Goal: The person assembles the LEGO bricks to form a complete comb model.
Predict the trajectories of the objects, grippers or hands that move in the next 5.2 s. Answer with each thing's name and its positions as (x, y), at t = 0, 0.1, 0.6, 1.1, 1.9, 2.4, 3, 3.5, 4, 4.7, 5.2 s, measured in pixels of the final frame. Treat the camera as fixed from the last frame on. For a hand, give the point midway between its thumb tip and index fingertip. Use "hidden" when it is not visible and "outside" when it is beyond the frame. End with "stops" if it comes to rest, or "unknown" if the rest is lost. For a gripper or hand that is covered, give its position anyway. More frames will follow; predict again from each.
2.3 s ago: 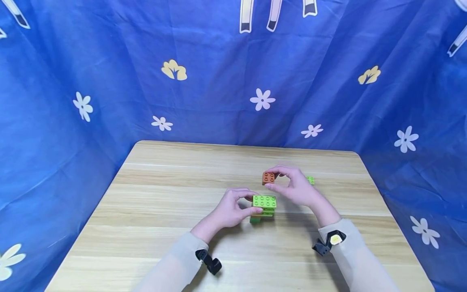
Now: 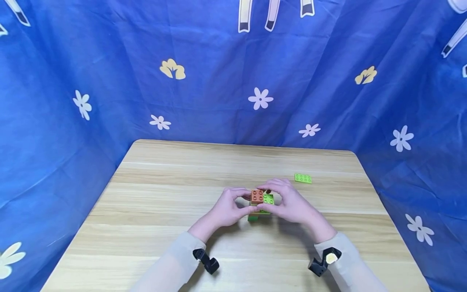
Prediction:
right hand: (245, 200) (247, 200) (245, 199) (242, 198) (242, 199) (242, 199) (243, 198) (266, 177) (283, 169) (293, 174) (294, 178)

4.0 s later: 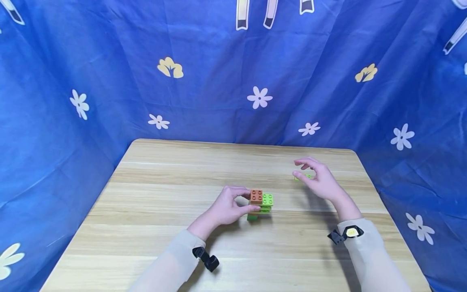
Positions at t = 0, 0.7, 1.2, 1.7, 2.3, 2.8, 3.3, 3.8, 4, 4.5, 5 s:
lime green flat LEGO plate: (304, 176) (304, 176) (303, 177) (303, 176) (298, 170) (288, 169) (280, 171) (271, 178) (269, 181) (264, 190) (263, 195)
right hand: (283, 169) (293, 173) (293, 177) (294, 176) (288, 170) (279, 169) (271, 171) (261, 179) (259, 183) (254, 191) (252, 196)

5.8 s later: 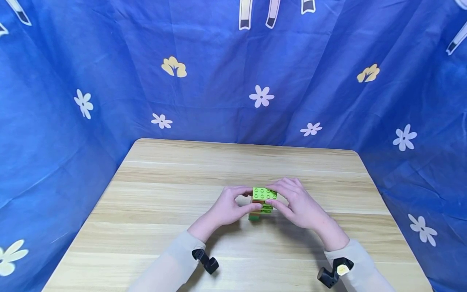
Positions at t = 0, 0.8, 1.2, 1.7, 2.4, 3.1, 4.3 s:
left hand: (249, 201) (250, 196) (250, 195) (249, 196) (250, 196) (250, 195) (248, 192)

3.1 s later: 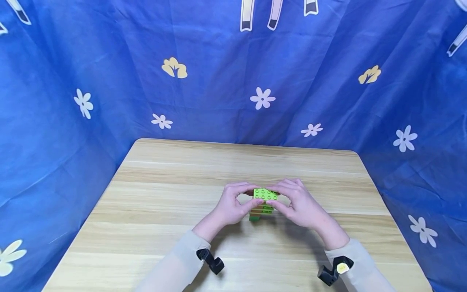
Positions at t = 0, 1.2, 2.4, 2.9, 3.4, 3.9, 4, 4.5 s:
brown square LEGO brick: hidden hidden (259, 203) (259, 203) (259, 200) (259, 196) (259, 195) (259, 192)
lime green flat LEGO plate: (266, 195) (266, 195) (266, 195) (266, 195) (266, 192) (266, 188) stops

